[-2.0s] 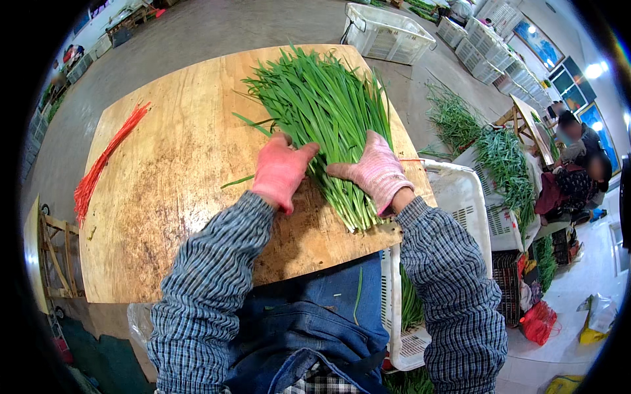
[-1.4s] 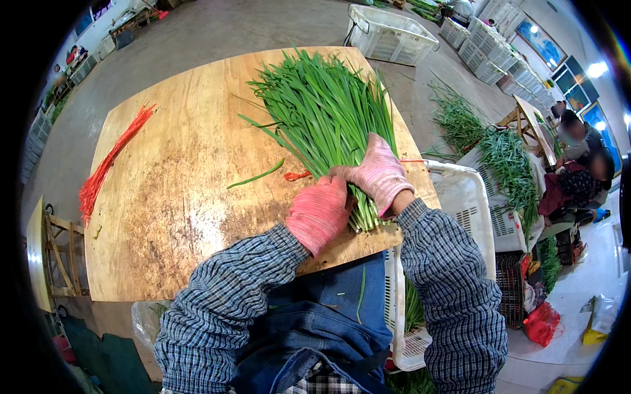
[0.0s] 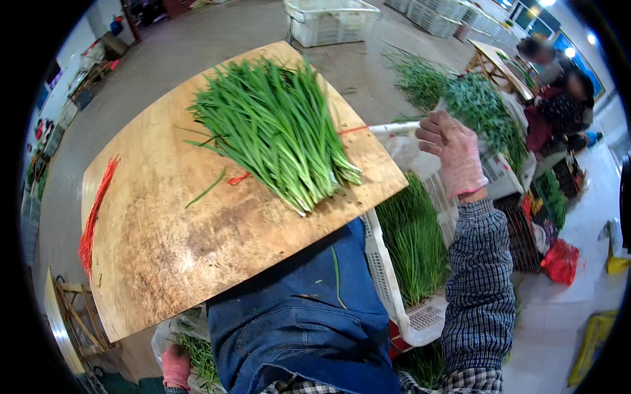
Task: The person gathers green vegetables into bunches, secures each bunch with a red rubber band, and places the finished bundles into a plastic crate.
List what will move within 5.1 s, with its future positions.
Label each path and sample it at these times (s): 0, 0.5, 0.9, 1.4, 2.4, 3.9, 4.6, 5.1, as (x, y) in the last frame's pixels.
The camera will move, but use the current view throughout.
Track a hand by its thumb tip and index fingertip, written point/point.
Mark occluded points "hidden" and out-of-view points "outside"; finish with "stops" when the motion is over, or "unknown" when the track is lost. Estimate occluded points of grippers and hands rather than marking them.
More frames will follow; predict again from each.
large bunch of garlic chives: (412, 241) (412, 241) (404, 246) (404, 251) (398, 253) (402, 226) (400, 239) (462, 213)
left hand: (182, 355)/(182, 349) (324, 301)/(335, 293) (329, 297)/(337, 291) (336, 292)/(343, 288) (336, 291)/(343, 288) (402, 238)/(401, 242) (398, 247)/(391, 248) (446, 251)/(432, 209)
right hand: (441, 116)/(429, 118) (456, 268)/(455, 267) (410, 296)/(427, 291) (405, 295)/(423, 290) (395, 305)/(416, 296) (409, 243)/(402, 244) (420, 252)/(404, 252) (469, 239)/(454, 225)

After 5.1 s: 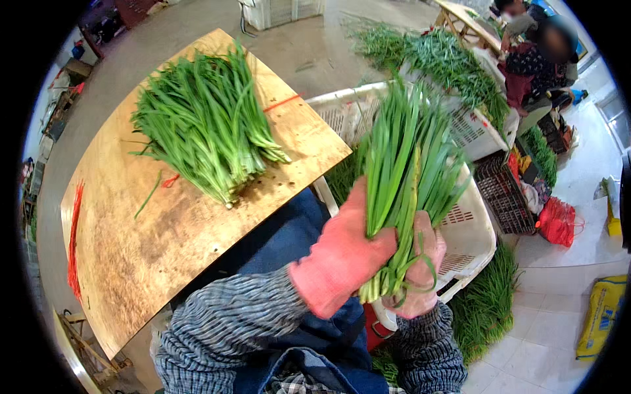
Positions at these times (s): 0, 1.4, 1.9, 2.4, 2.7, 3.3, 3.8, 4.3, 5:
large bunch of garlic chives: (406, 182) (130, 299) (139, 294) (132, 302) (132, 299) (126, 312) (143, 303) (72, 341) hidden
left hand: (387, 233)/(368, 181) (136, 356)/(140, 331) (162, 343)/(148, 325) (156, 348)/(147, 329) (146, 340)/(143, 322) (136, 346)/(138, 327) (131, 340)/(143, 324) (81, 353)/(67, 321) unknown
right hand: (416, 215)/(399, 197) (179, 327)/(176, 306) (175, 293)/(178, 293) (170, 307)/(187, 271) (159, 328)/(172, 298) (150, 330)/(152, 322) (177, 288)/(178, 286) unknown

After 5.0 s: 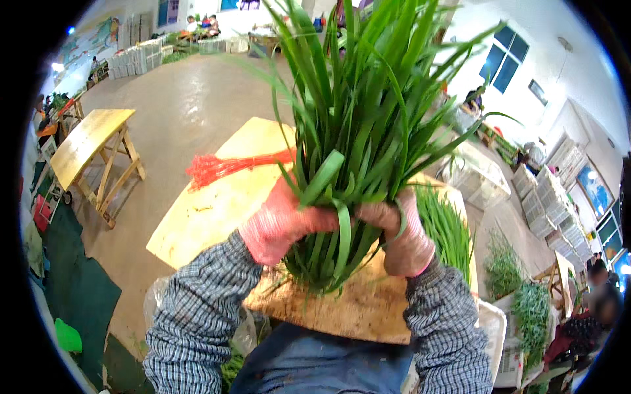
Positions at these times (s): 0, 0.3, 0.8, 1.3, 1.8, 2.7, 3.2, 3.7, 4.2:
large bunch of garlic chives: (350, 158) (358, 140) (367, 136) (369, 144) (371, 151) (381, 159) (389, 184) (330, 178) (329, 194)
left hand: (356, 223)/(357, 172) (356, 214)/(356, 155) (375, 174)/(367, 116) (370, 184)/(368, 127) (369, 194)/(371, 135) (373, 175)/(380, 149) (192, 207)/(203, 183) (188, 265)/(195, 256) (185, 282)/(190, 274)
right hand: (360, 212)/(353, 179) (360, 208)/(360, 155) (356, 191)/(360, 129) (333, 154)/(351, 118) (345, 127)/(363, 114) (353, 140)/(360, 127) (433, 83)/(423, 92) (341, 112)/(351, 94) (352, 94)/(355, 89)

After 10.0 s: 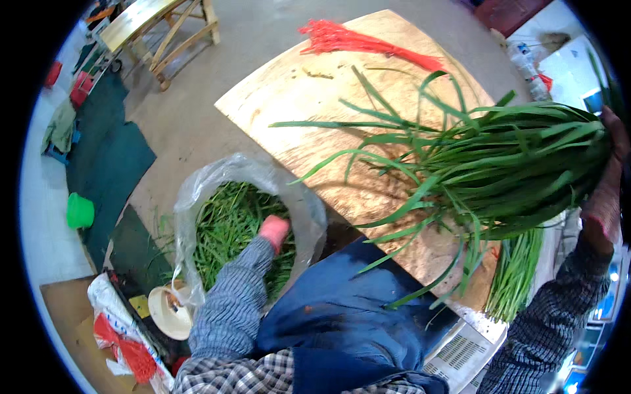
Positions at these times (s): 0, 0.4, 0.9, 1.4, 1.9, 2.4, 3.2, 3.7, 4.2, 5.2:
large bunch of garlic chives: (523, 163) (538, 151) (558, 193) (540, 181) (532, 183) (559, 168) (553, 172) (533, 167) (546, 168) (535, 157)
left hand: (291, 224)/(288, 225) (267, 248)/(268, 243) (608, 185)/outside (427, 217)/(442, 155) (374, 230)/(381, 208) (246, 241)/(246, 224) (438, 231)/(459, 200) (405, 250)/(422, 203) (241, 255)/(252, 244) (265, 255)/(262, 233)

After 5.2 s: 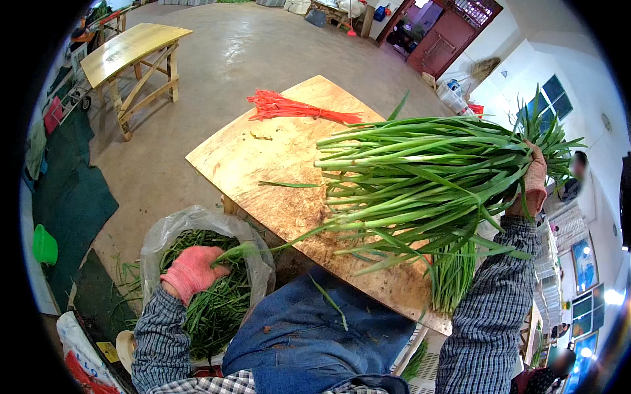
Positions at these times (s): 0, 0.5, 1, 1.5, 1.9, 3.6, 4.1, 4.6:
large bunch of garlic chives: (444, 175) (451, 171) (457, 178) (460, 178) (456, 198) (473, 228) (463, 235) (457, 234)
left hand: (233, 274)/(228, 259) (351, 199)/(357, 188) (230, 256)/(225, 238) (265, 243)/(266, 221) (345, 242)/(358, 219) (226, 295)/(231, 290) (366, 274)/(377, 241) (354, 261)/(367, 240)
right hand: (525, 140)/(518, 139) (530, 129)/(522, 128) (540, 143)/(531, 139) (547, 145)/(541, 140) (543, 155)/(534, 145) (556, 183)/(545, 159) (550, 174)/(539, 152) (545, 177)/(534, 152)

